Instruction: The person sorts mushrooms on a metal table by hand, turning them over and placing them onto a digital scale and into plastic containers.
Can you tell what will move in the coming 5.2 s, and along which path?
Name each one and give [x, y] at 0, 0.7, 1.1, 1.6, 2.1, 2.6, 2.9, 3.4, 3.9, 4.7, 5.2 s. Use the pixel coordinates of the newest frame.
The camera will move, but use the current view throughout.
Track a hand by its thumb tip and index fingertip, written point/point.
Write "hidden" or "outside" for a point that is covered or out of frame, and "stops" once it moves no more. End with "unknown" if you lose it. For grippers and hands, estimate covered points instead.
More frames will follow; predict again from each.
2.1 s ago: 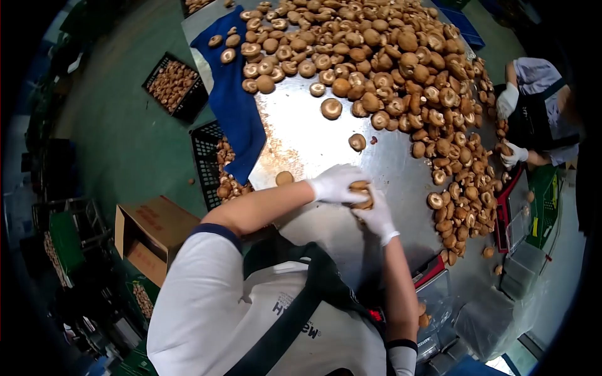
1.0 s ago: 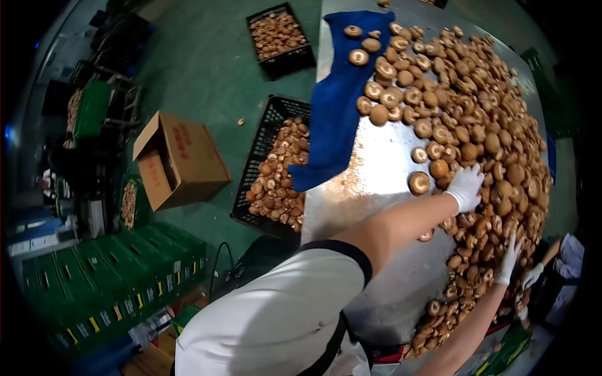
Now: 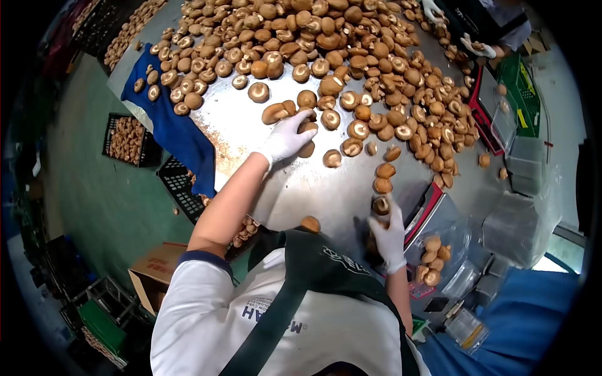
round brown mushroom: [309, 225] [312, 231] [330, 201] [326, 196] stops
brown mushroom with short stem: [355, 228] [378, 234] [381, 245] [370, 237] [322, 229] stops
left hand: [315, 133]/[312, 115] [310, 233]/[313, 218] [324, 201]/[325, 189] [346, 231]/[353, 211] [305, 138]/[306, 123] [311, 145]/[310, 133] [313, 118]/[311, 99] [331, 142]/[329, 128] [340, 184]/[352, 167] [364, 139]/[366, 130] [338, 115]/[336, 94]
right hand: [371, 220]/[390, 196] [376, 231]/[385, 221] [392, 237]/[389, 229] [384, 229]/[384, 218] [363, 181]/[363, 168] [331, 153]/[333, 142] [354, 170]/[349, 160] [379, 179]/[372, 163] [371, 191]/[367, 174] [390, 140]/[391, 131] [382, 135]/[381, 126]

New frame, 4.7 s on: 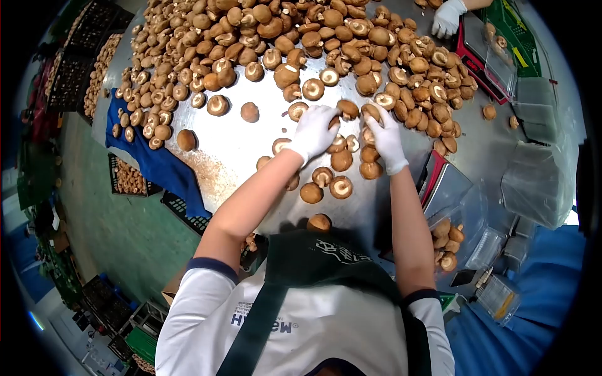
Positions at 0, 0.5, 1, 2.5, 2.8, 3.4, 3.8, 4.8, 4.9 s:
large brown mushroom: hidden hidden hidden [302, 109] [320, 131] [372, 216] [382, 251] hidden hidden
brown mushroom with white-ringed underside: hidden hidden hidden hidden hidden [357, 214] [376, 228] [381, 208] [381, 208]
left hand: [336, 123]/[338, 112] [295, 107]/[286, 86] [303, 138]/[290, 109] [300, 115]/[305, 96] [321, 140]/[318, 118] [351, 223]/[357, 188] [374, 266]/[385, 232] [345, 218]/[350, 192] [341, 191]/[344, 165]
right hand: [368, 116]/[367, 105] [353, 115]/[351, 103] [320, 97]/[322, 76] [329, 155]/[328, 146] [346, 154]/[342, 138] [360, 231]/[389, 189] [419, 251]/[412, 221] [426, 219]/[449, 200] [414, 175]/[436, 160]

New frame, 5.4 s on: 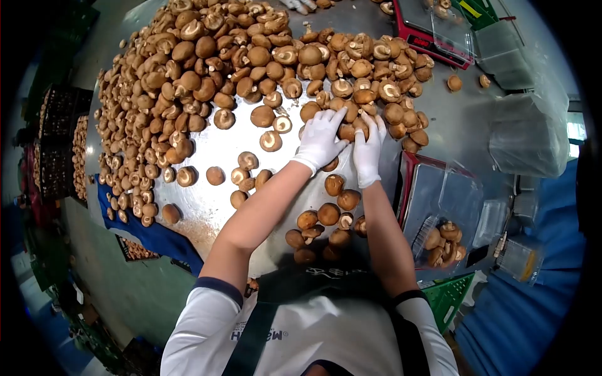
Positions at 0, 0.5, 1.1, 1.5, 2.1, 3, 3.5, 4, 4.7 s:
light brown mushroom: hidden hidden hidden [341, 136] [305, 160] [294, 169] [292, 176] [296, 191] [279, 190]
left hand: [344, 142]/[343, 120] [288, 202]/[282, 189] [335, 144]/[332, 123] [344, 139]/[341, 127] [294, 164]/[302, 146] [285, 151]/[297, 146] [286, 157]/[299, 148] [294, 159]/[310, 158] [271, 162]/[287, 161]
right hand: [357, 131]/[362, 117] [338, 154]/[342, 137] [367, 139]/[375, 127] [374, 151]/[374, 142] [338, 174]/[343, 154] [335, 128]/[338, 119] [351, 105]/[344, 95] [330, 137]/[326, 128] [360, 138]/[357, 117]

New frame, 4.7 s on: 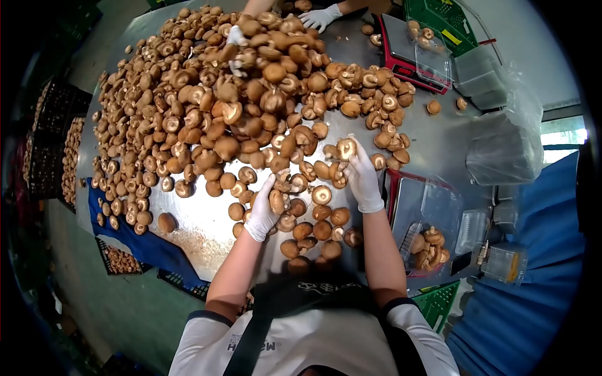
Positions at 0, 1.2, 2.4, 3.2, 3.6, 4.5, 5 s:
light brown mushroom: [277, 201] [291, 260] [299, 269] [337, 274] [368, 285] [418, 261] [425, 255]
broad brown mushroom: [346, 149] [319, 215] [329, 226] [352, 241] [367, 260] [432, 221] [432, 220]
left hand: [272, 175]/[286, 175] [282, 256]/[297, 233] [304, 279]/[299, 255] [340, 283]/[336, 259] [370, 294]/[371, 270] [418, 264]/[421, 250] [425, 259]/[428, 244]
right hand: [352, 155]/[348, 137] [326, 238]/[316, 225] [340, 264]/[337, 254] [364, 280]/[374, 267] [395, 291]/[398, 277] [452, 244]/[459, 235] [447, 250]/[449, 242]

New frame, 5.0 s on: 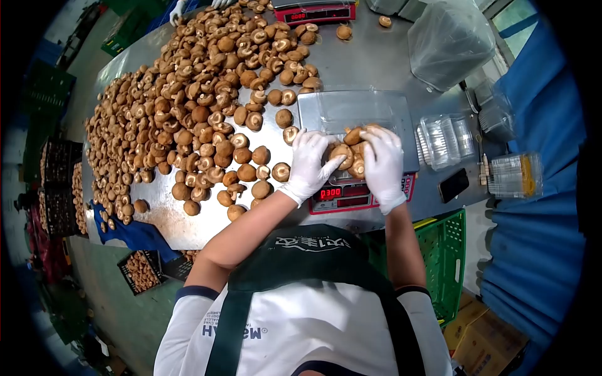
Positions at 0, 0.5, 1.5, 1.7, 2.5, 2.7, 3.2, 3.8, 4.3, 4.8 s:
wide flat brown mushroom: hidden hidden hidden hidden hidden hidden hidden hidden [172, 153] [195, 178]
left hand: [345, 163]/[336, 142] [344, 127]/[332, 122] [326, 141]/[326, 124] [343, 148]/[346, 134] [218, 196]/[213, 180] [204, 212]/[202, 202] [183, 198]/[181, 192] [182, 163]/[177, 157] [173, 182]/[164, 172] [196, 191]/[179, 172]
right hand: [369, 143]/[368, 133] [365, 146]/[363, 134] [402, 158]/[406, 141] [377, 159]/[384, 139] [244, 149]/[235, 130] [196, 141]/[191, 132] [196, 167]/[200, 161] [171, 152]/[172, 142] [171, 157]/[172, 139] [209, 167]/[194, 171]

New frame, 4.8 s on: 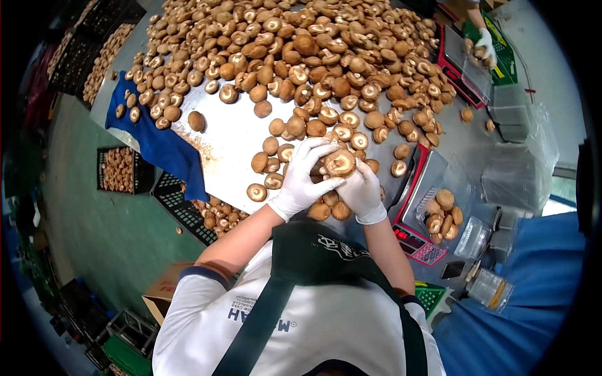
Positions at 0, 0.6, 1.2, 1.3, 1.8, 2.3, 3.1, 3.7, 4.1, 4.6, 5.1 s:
clear plastic clamshell box of mushrooms: [443, 215] [443, 215] [443, 215] [443, 215] [447, 218] [440, 216] [440, 216] [440, 216] [441, 298] [409, 297] hidden
wide flat brown mushroom: [340, 163] [415, 233] hidden hidden hidden hidden hidden hidden hidden hidden hidden
small mushroom with pale underside: hidden [380, 197] [380, 197] [383, 199] [411, 201] hidden hidden hidden hidden hidden hidden
left hand: [340, 180]/[335, 148] [380, 231]/[381, 222] [394, 227]/[395, 219] [407, 223]/[411, 213] [438, 221]/[448, 206] [426, 203]/[422, 206] [404, 228]/[403, 227] [436, 193]/[442, 172] [423, 289]/[441, 278] [391, 260]/[397, 246] [336, 232]/[345, 203]
right hand: [357, 162]/[332, 150] [423, 237]/[427, 223] [461, 248]/[469, 244] [462, 250]/[470, 247] [463, 242]/[468, 237] [473, 243]/[470, 234] [446, 249]/[439, 247] [416, 258]/[414, 250] [422, 304]/[424, 295] [415, 296]/[414, 304] [358, 235]/[384, 203]

